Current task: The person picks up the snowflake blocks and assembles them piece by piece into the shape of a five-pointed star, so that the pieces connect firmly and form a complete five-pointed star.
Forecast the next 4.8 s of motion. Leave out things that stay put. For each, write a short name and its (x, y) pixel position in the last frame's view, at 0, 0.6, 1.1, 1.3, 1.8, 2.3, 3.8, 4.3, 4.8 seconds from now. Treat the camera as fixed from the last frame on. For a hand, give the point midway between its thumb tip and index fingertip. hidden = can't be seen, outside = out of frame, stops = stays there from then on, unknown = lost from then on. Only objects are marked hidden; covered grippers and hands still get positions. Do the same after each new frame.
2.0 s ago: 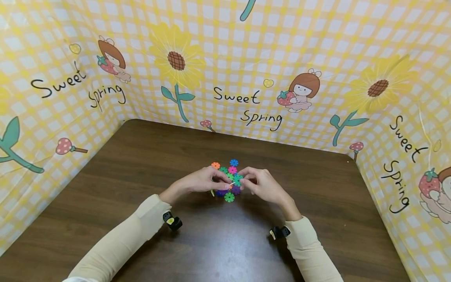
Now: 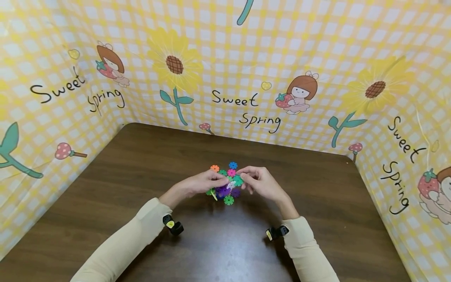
purple snowflake block: (235, 193) (235, 193) (235, 194) (238, 195) (241, 196) (244, 197) (238, 188) (237, 186) (237, 184)
right hand: (232, 174) (229, 192) (227, 193) (230, 195) (234, 196) (235, 196) (232, 189) (232, 186) (233, 185)

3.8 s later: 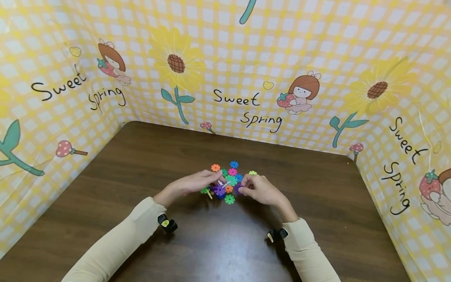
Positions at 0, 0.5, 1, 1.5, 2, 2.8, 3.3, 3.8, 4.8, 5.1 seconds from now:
purple snowflake block: (239, 188) (238, 186) (238, 184) (237, 182) (238, 180) (237, 178) (236, 178) (237, 178) hidden hidden
right hand: (233, 189) (233, 186) (234, 185) (233, 183) (234, 181) (230, 180) (231, 179) (230, 180) (233, 178) (236, 175)

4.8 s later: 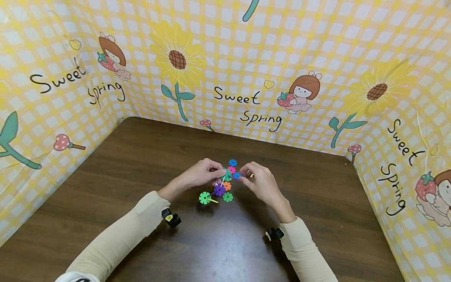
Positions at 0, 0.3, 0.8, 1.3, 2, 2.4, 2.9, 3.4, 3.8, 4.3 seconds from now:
multicolored snowflake block chain: (218, 190) (217, 191) (216, 192) (217, 194) (217, 194) (218, 193) (220, 194) (224, 194) (226, 194) (231, 191)
right hand: (232, 176) (236, 173) (232, 177) (234, 178) (235, 184) (236, 186) (237, 186) (235, 183) (233, 182) (230, 180)

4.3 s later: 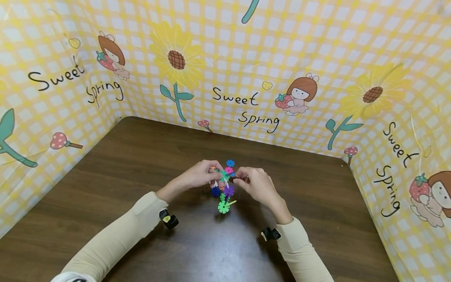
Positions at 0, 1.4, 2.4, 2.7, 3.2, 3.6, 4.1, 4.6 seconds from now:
multicolored snowflake block chain: (228, 191) (232, 191) (223, 195) (223, 195) (218, 192) (221, 191) (223, 190) (228, 188)

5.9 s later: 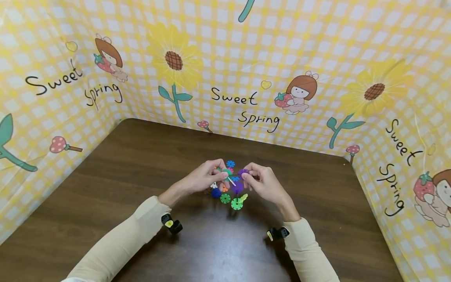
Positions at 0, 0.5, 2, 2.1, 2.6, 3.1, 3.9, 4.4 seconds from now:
multicolored snowflake block chain: (237, 189) (240, 188) (273, 181) (275, 182) stops
teal green snowflake block: (226, 172) (228, 171) (268, 168) (271, 169) stops
purple snowflake block: (243, 174) (243, 172) (279, 171) stops
left hand: (219, 174) (221, 174) (200, 186) (200, 187) (201, 190) (201, 190) (207, 190) (208, 183)
right hand: (235, 176) (236, 174) (274, 170) (276, 171) (278, 172) (261, 165) (240, 175) (240, 179)

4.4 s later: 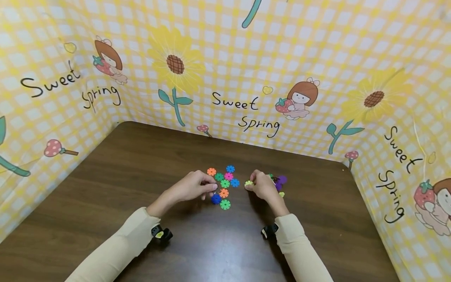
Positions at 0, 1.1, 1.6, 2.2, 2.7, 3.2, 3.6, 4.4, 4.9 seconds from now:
white snowflake block: (215, 186) (224, 182) (226, 182) (229, 179) hidden hidden hidden hidden hidden
yellow snowflake block: (249, 185) (233, 182) (233, 183) (234, 178) (227, 179) (226, 182) (225, 180) (226, 177) (228, 175)
pink snowflake block: (229, 176) (229, 176) (229, 176) (229, 176) (229, 176) (229, 176) (233, 184) (236, 186) (236, 186)
left hand: (209, 189) (217, 187) (219, 187) (223, 183) (220, 189) (217, 190) (215, 190) (219, 186) (219, 183)
right hand: (241, 183) (228, 183) (228, 183) (227, 177) (226, 177) (223, 182) (227, 187) (235, 181) (236, 180)

